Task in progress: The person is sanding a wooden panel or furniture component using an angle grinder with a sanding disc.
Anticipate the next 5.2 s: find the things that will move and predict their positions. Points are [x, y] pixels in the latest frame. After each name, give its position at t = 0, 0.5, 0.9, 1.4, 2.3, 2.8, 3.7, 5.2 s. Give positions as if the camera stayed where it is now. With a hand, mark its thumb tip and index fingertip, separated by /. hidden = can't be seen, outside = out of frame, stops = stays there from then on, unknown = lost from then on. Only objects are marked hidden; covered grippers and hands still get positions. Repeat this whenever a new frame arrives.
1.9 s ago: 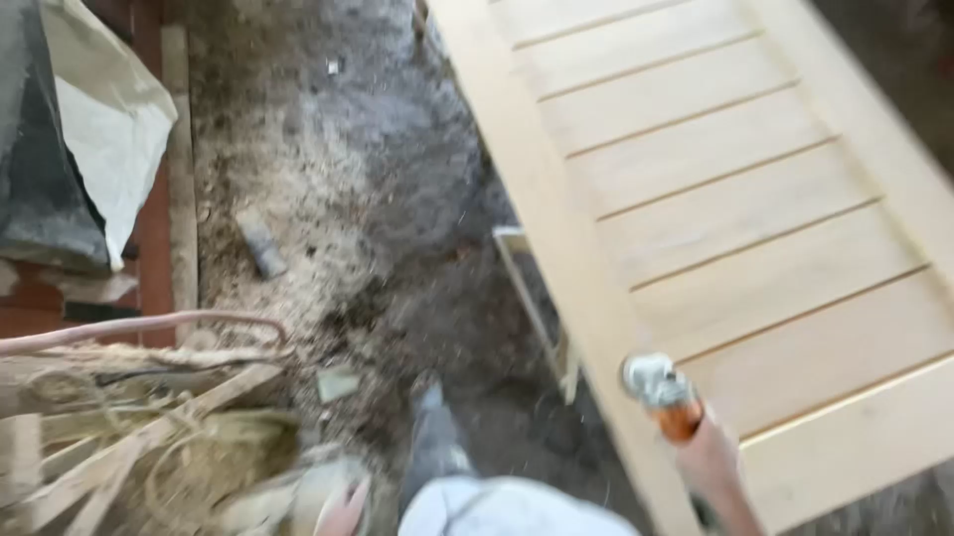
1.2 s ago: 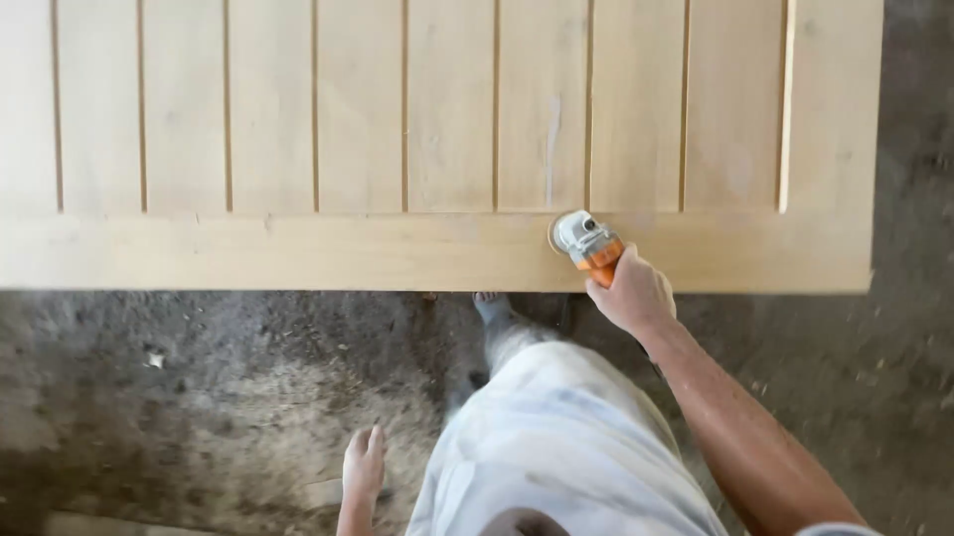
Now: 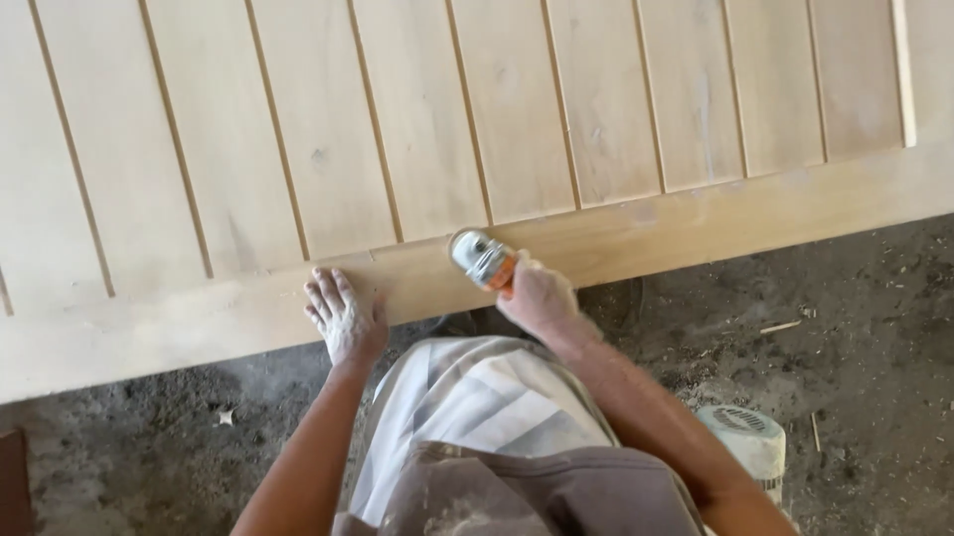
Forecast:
orange and silver angle grinder: [496, 268] [582, 248] [634, 234] [698, 240] [833, 224] [769, 205] [533, 307] [601, 309]
left hand: [380, 298]/[328, 272] [411, 283]/[344, 260] [501, 282]/[459, 230] [541, 280]/[505, 217] [538, 279]/[508, 232] [523, 296]/[502, 245] [410, 294]/[376, 257] [406, 283]/[375, 253]
right hand: [503, 288]/[517, 273] [590, 274]/[607, 254] [638, 262]/[657, 242] [707, 260]/[726, 244] [817, 251]/[849, 240] [746, 230]/[778, 224] [541, 333]/[556, 309] [614, 335]/[628, 306]

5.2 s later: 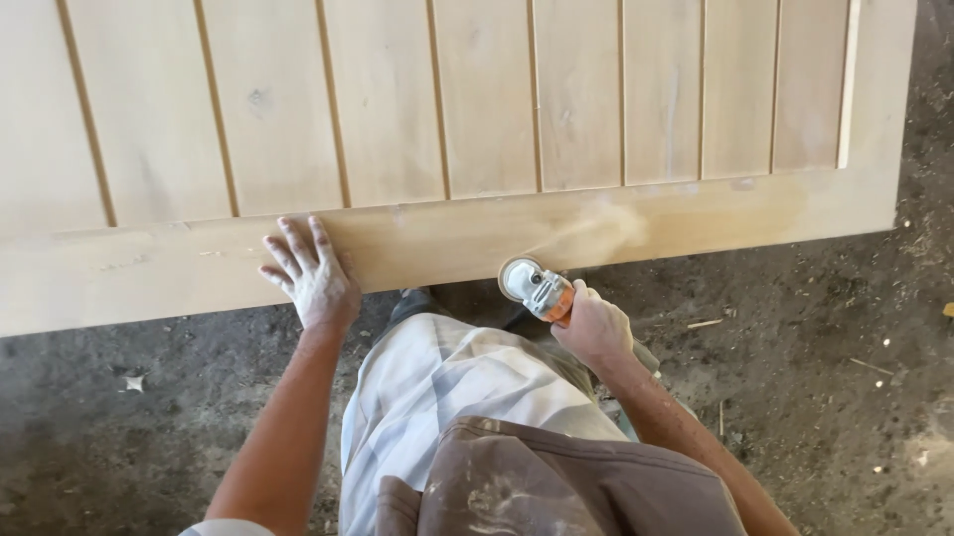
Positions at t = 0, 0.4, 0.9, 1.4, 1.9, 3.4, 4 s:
orange and silver angle grinder: [549, 296] [627, 288] [739, 273] [828, 266] [899, 260] [483, 288] [625, 270]
left hand: [349, 252]/[316, 216] [483, 255]/[430, 217] [580, 261]/[525, 215] [596, 257]/[533, 213] [585, 258]/[529, 210] [352, 293]/[340, 255] [439, 260]/[379, 242]
right hand: [558, 323]/[575, 295] [642, 310]/[654, 285] [747, 297]/[760, 274] [821, 295]/[840, 279] [870, 279]/[897, 277] [505, 310]/[505, 275] [640, 296]/[651, 270]

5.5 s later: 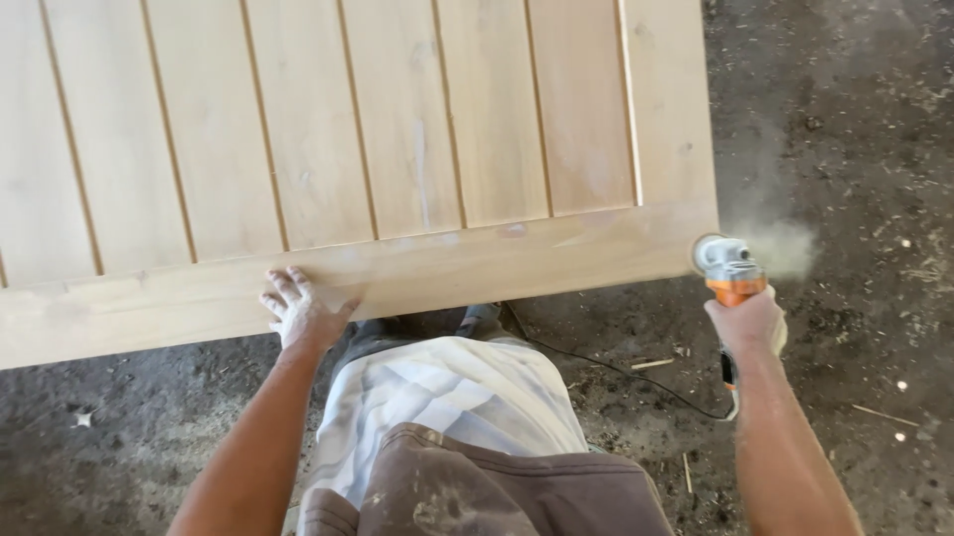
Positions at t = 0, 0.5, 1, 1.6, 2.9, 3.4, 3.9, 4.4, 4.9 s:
orange and silver angle grinder: [733, 278] [524, 282] [249, 310] [313, 310] [670, 266] [652, 264] [266, 309] [267, 282] [428, 279]
left hand: [358, 299]/[283, 267] [299, 329]/[248, 293] [191, 348]/[143, 330] [210, 341]/[167, 321] [385, 313]/[348, 269] [318, 314]/[271, 277] [181, 336]/[140, 311] [177, 335]/[138, 309] [314, 310]/[274, 268]
right hand: [704, 304]/[751, 291] [511, 315]/[545, 294] [268, 334]/[275, 307] [325, 330]/[338, 311] [651, 295]/[677, 289] [629, 293]/[659, 297] [281, 333]/[290, 308] [277, 306]/[293, 283] [433, 306]/[450, 284]

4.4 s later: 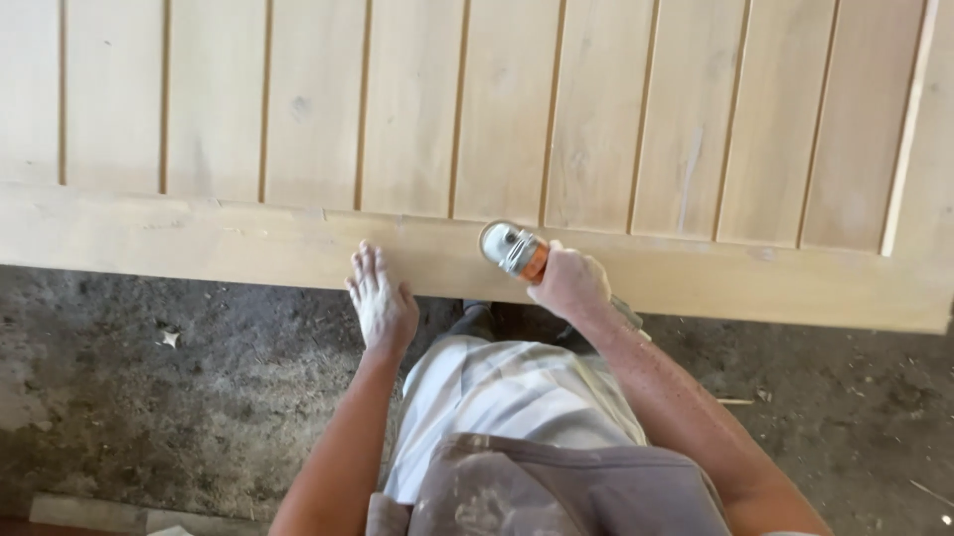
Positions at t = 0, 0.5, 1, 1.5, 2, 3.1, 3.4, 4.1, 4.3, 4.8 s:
orange and silver angle grinder: [526, 256] [682, 286] [834, 304] [937, 320] [760, 301] [604, 258] [679, 271] [796, 283] [818, 290] [870, 291]
left hand: [401, 288]/[373, 254] [539, 291]/[517, 242] [650, 310]/[631, 253] [616, 317]/[597, 264] [537, 291]/[503, 247] [478, 282]/[451, 244] [553, 280]/[532, 233] [642, 312]/[629, 253] [648, 309]/[632, 251] [655, 304]/[629, 253]
right hand: [533, 282]/[552, 262] [685, 314]/[704, 296] [829, 333]/[849, 316] [907, 345]/[934, 346] [746, 329]/[766, 323] [614, 280]/[625, 260] [683, 297]/[701, 281] [799, 313]/[818, 293] [825, 316]/[840, 300] [872, 322]/[884, 303]

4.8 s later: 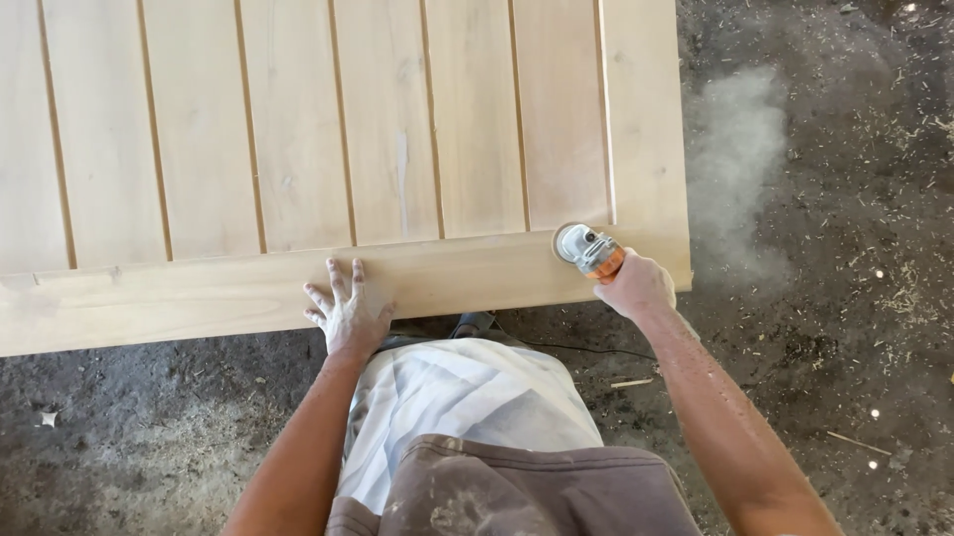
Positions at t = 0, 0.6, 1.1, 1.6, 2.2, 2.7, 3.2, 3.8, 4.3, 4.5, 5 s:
orange and silver angle grinder: [599, 258] [654, 266] [468, 255] [440, 277] [595, 265] [653, 273] [434, 281] [185, 308] [289, 340] [334, 351] [470, 337]
left hand: [394, 306]/[357, 260] [388, 313]/[356, 263] [330, 310]/[304, 259] [316, 309]/[289, 260] [379, 304]/[345, 253] [354, 340]/[347, 291] [207, 311]/[175, 265] [99, 338]/[69, 309] [159, 324]/[135, 289] [221, 325]/[195, 281] [304, 320]/[251, 264]
right hand: [602, 288]/[616, 268] [629, 293]/[653, 289] [458, 285]/[485, 273] [439, 304]/[458, 281] [582, 296]/[602, 284] [621, 289]/[646, 296] [413, 303]/[434, 309] [192, 334]/[213, 314] [285, 368]/[309, 354] [323, 376]/[349, 365] [455, 364]/[481, 353]

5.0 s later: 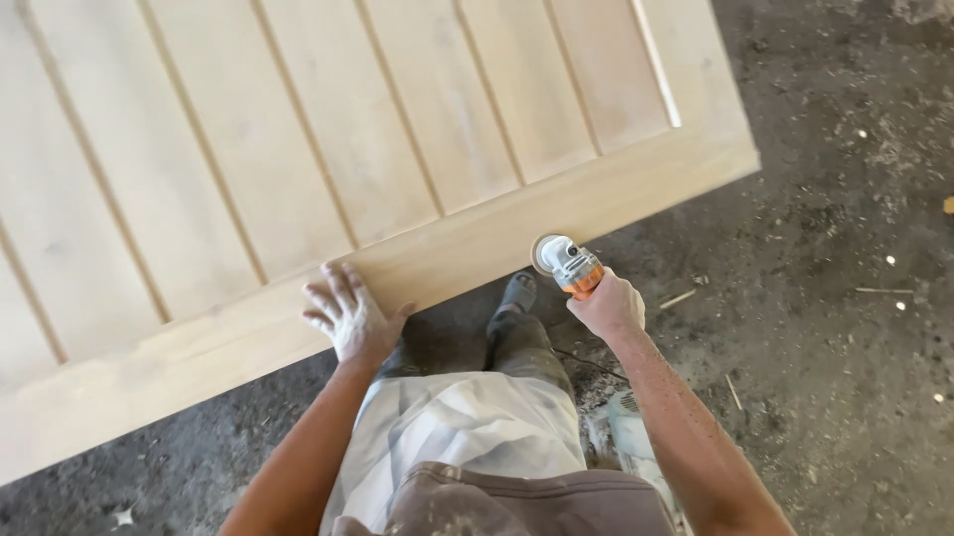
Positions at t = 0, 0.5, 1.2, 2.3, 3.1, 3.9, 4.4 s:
orange and silver angle grinder: [578, 271] [731, 216] [677, 212] [430, 283] [681, 187] [502, 241] [425, 307]
left hand: [413, 304]/[346, 264] [481, 278]/[400, 251] [460, 301]/[409, 261] [307, 324]/[262, 307] [480, 270]/[432, 230] [387, 318]/[337, 286] [301, 331]/[261, 314]
right hand: [574, 300]/[593, 283] [712, 242]/[735, 237] [657, 237]/[677, 239] [439, 304]/[451, 282] [666, 219]/[685, 214] [495, 272]/[523, 253] [440, 325]/[450, 304]

